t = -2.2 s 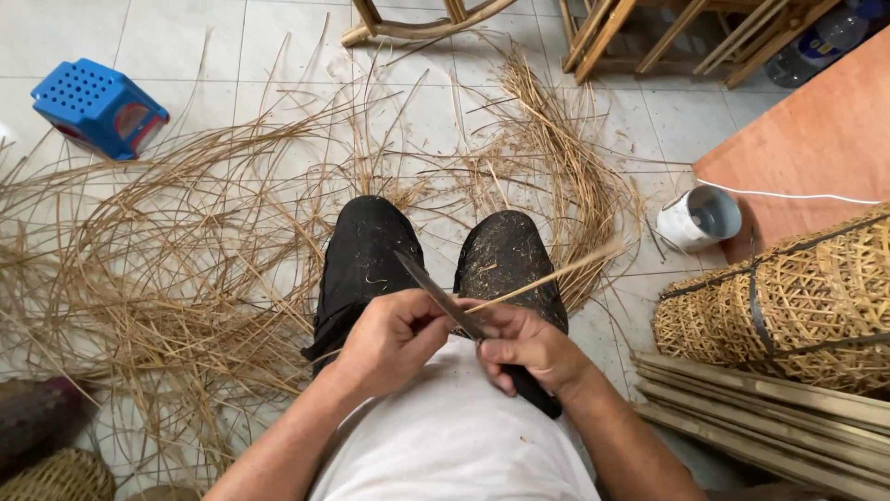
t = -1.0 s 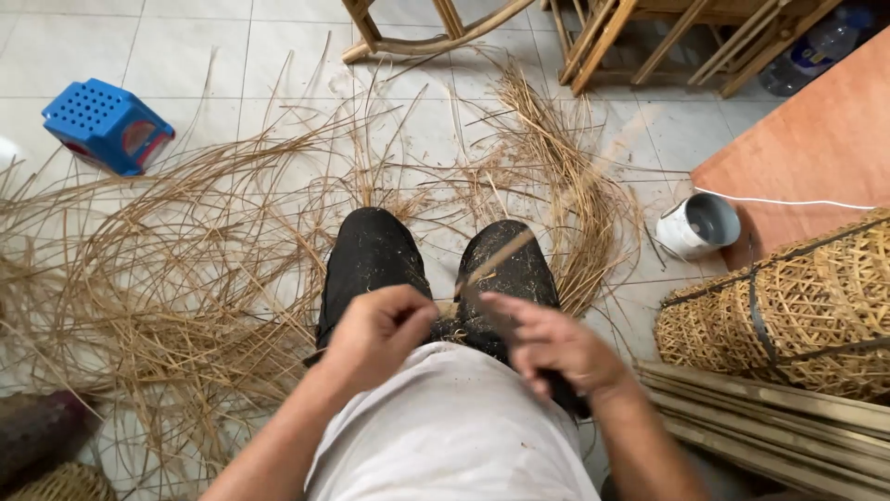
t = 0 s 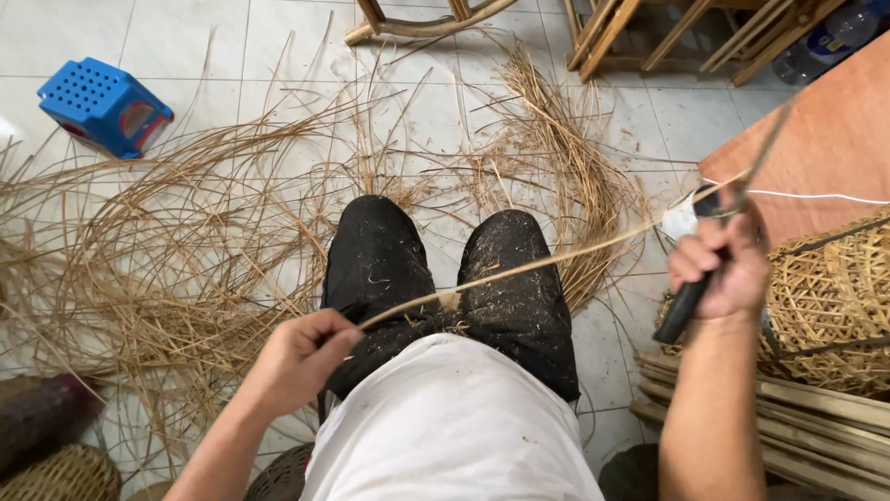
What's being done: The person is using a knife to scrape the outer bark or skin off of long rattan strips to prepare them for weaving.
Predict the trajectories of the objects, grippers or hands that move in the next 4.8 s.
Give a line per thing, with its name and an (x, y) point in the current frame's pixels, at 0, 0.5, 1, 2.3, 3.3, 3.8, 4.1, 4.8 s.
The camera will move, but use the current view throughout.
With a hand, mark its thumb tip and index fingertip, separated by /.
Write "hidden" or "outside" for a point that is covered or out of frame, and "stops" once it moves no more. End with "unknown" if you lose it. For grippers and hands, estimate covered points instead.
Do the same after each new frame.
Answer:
black-handled knife: (726, 230) (541, 311) (552, 312) (585, 286) (539, 329) (579, 282) (514, 322) (546, 312)
long thin rattan strip: (542, 262) (513, 272) (531, 269) (558, 245) (532, 257) (558, 244) (531, 275) (516, 277)
left hand: (356, 336)/(357, 353) (443, 312)/(452, 312) (430, 331)/(437, 337) (417, 336)/(422, 347) (436, 307)/(438, 311) (426, 291)/(425, 292) (455, 311)/(456, 316) (424, 333)/(426, 339)
right hand: (736, 221)/(726, 207) (535, 306)/(513, 258) (542, 309)/(522, 262) (580, 278)/(559, 232) (561, 301)/(538, 254) (577, 276)/(561, 232) (512, 320)/(490, 275) (540, 310)/(514, 268)

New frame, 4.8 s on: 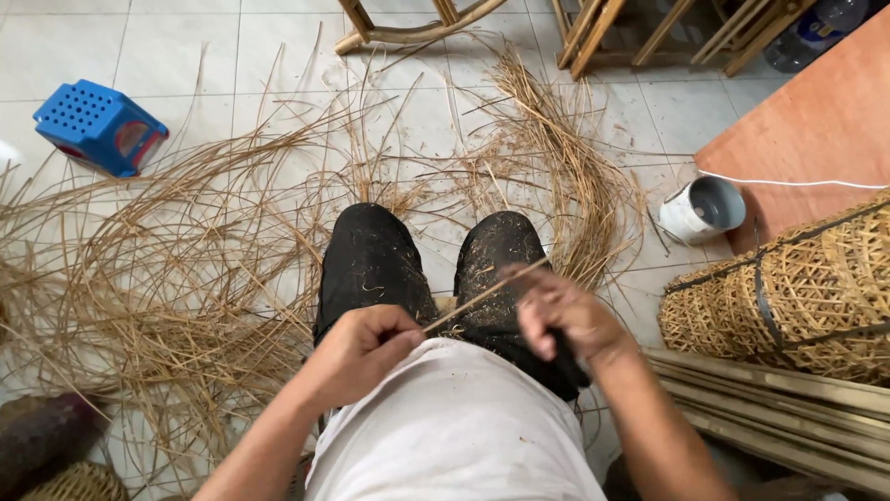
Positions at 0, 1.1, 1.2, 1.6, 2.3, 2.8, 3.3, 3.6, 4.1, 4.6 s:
black-handled knife: (540, 313) (477, 328) (493, 315) (561, 303) (536, 327) (517, 323) (580, 283) (517, 317) (479, 327) (471, 323)
long thin rattan strip: (508, 280) (494, 270) (498, 279) (463, 280) (475, 260) (486, 260) (426, 292) (490, 273) (498, 260) (484, 256)
left hand: (417, 340)/(420, 346) (434, 318)/(439, 322) (431, 325)/(433, 329) (391, 337)/(395, 340) (416, 319)/(419, 322) (416, 325)/(422, 327) (392, 332)/(395, 339) (430, 330)/(433, 338) (448, 323)/(451, 326) (436, 315)/(439, 317)
right hand: (534, 311)/(505, 270) (484, 341)/(456, 296) (502, 325)/(476, 286) (558, 279)/(527, 231) (529, 299)/(504, 260) (505, 311)/(471, 268) (574, 252)/(544, 219) (508, 307)/(481, 269) (480, 335)/(454, 292) (481, 338)/(449, 292)

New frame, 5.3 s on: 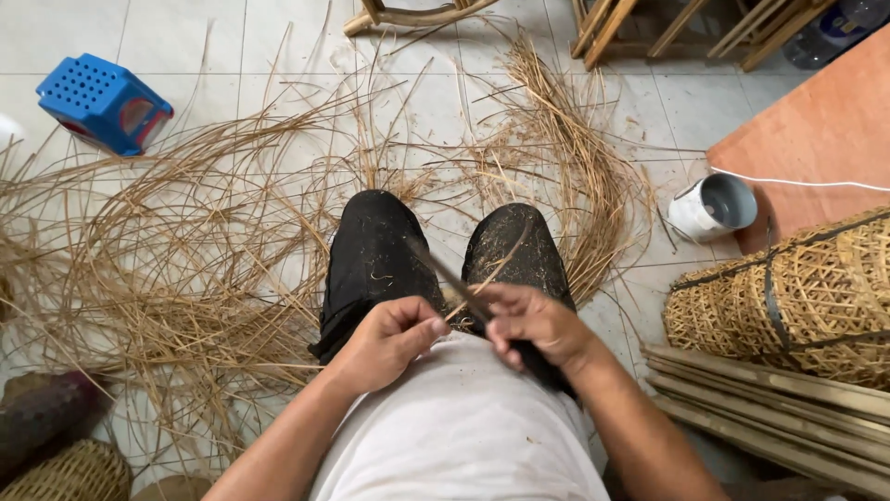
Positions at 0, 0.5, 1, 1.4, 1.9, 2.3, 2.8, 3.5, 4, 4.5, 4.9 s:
black-handled knife: (487, 316) (485, 335) (626, 247) (529, 300) (508, 291) (505, 319) (539, 311) (499, 305) (481, 314) (494, 321) (548, 284)
long thin rattan strip: (503, 262) (482, 256) (443, 269) (505, 259) (507, 251) (502, 257) (503, 240) (506, 243) (487, 255) (498, 245) (499, 259)
left hand: (441, 323)/(443, 331) (427, 312)/(429, 318) (371, 330)/(375, 335) (430, 316)/(441, 315) (428, 314)/(436, 315) (430, 321)/(437, 326) (413, 302)/(421, 309) (434, 305)/(439, 309) (437, 302)/(445, 303) (430, 307)/(436, 315) (412, 331)/(422, 339)
right hand: (494, 329)/(468, 290) (491, 355)/(453, 311) (628, 229)/(600, 189) (520, 293)/(501, 252) (506, 298)/(485, 263) (499, 312)/(475, 279) (536, 303)/(513, 274) (494, 305)/(471, 265) (483, 325)/(452, 282) (486, 312)/(455, 280) (538, 270)/(515, 226)

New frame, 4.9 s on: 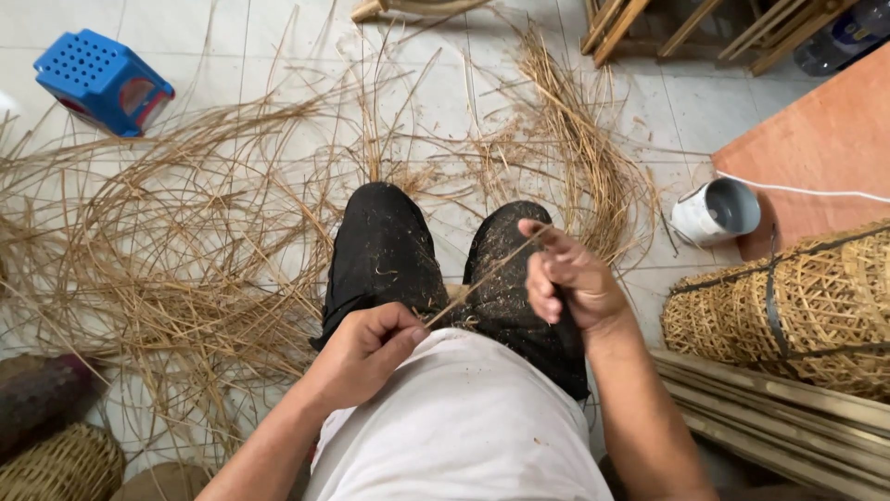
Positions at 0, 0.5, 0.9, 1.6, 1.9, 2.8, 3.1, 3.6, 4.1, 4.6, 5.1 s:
black-handled knife: (556, 285) (483, 319) (587, 279) (477, 325) (608, 247) (562, 280) (478, 317) (588, 287) (615, 248) (576, 271) (623, 238)
long thin rattan strip: (508, 259) (500, 266) (477, 249) (505, 267) (490, 252) (504, 254) (519, 254) (470, 239) (485, 246) (514, 256) (489, 269)
left hand: (418, 330)/(427, 338) (425, 319)/(430, 324) (382, 323)/(388, 332) (446, 308)/(451, 315) (402, 320)/(406, 329) (424, 310)/(432, 314) (442, 307)/(448, 312) (387, 326)/(395, 332) (374, 327)/(381, 335) (414, 318)/(422, 321) (384, 336)/(382, 350)
right hand: (547, 271)/(525, 226) (496, 334)/(458, 294) (580, 254)/(546, 223) (488, 329)/(458, 294) (606, 223)/(580, 190) (553, 264)/(530, 229) (486, 328)/(458, 295) (583, 258)/(552, 223) (615, 225)/(590, 197) (570, 256)/(549, 226) (626, 216)/(617, 187)

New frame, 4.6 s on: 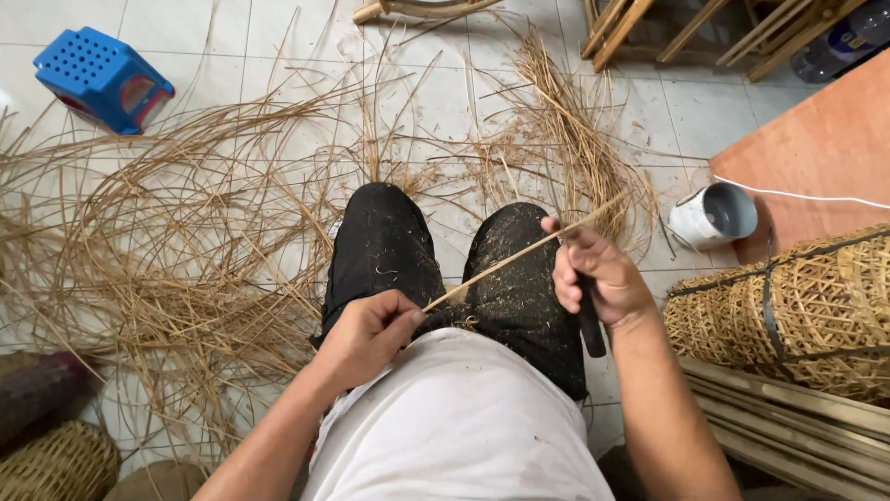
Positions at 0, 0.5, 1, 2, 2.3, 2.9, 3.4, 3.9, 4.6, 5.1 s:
black-handled knife: (576, 271) (623, 239) (541, 297) (520, 317) (603, 285) (619, 259) (554, 267) (628, 245) (595, 277) (661, 202)
long thin rattan strip: (515, 256) (489, 269) (486, 271) (475, 281) (427, 262) (424, 276) (477, 289) (430, 291) (446, 277) (415, 292)
left hand: (414, 316)/(422, 319) (383, 335)/(382, 348) (428, 318)/(425, 330) (443, 307)/(443, 308) (386, 304)/(384, 315) (387, 309)/(384, 316) (425, 316)/(431, 318) (398, 319)/(393, 329) (387, 325)/(387, 326) (368, 330)/(367, 336)
right hand: (570, 257)/(549, 226) (626, 217)/(617, 188) (525, 290)/(499, 252) (512, 307)/(483, 271) (576, 268)/(545, 239) (609, 243)/(586, 201) (552, 273)/(532, 232) (626, 224)/(610, 189) (577, 250)/(549, 216) (670, 198)/(643, 161)

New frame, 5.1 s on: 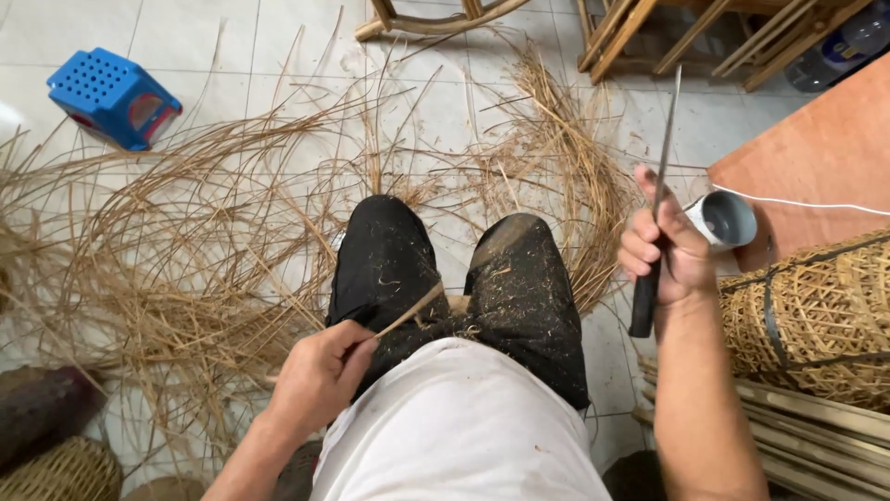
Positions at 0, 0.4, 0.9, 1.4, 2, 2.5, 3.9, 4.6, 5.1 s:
black-handled knife: (656, 216) (510, 325) (533, 311) (476, 336) (550, 323) (535, 306) (607, 292) (474, 322) (592, 280)
long thin rattan strip: (417, 306) (458, 310) (457, 312) (453, 304) (412, 311) (450, 303) (413, 298) (461, 300) (464, 268)
left hand: (370, 345)/(370, 351) (434, 331)/(430, 336) (422, 342)/(416, 347) (425, 332)/(421, 333) (395, 331)/(394, 332) (428, 317)/(425, 315) (380, 332)/(382, 328) (439, 316)/(438, 312) (372, 334)/(373, 334)
right hand: (665, 212)/(638, 176) (499, 327)/(472, 291) (523, 309)/(497, 279) (479, 348)/(442, 307) (527, 309)/(489, 279) (521, 298)/(489, 258) (596, 264)/(563, 228) (480, 333)/(456, 303) (572, 268)/(540, 225)

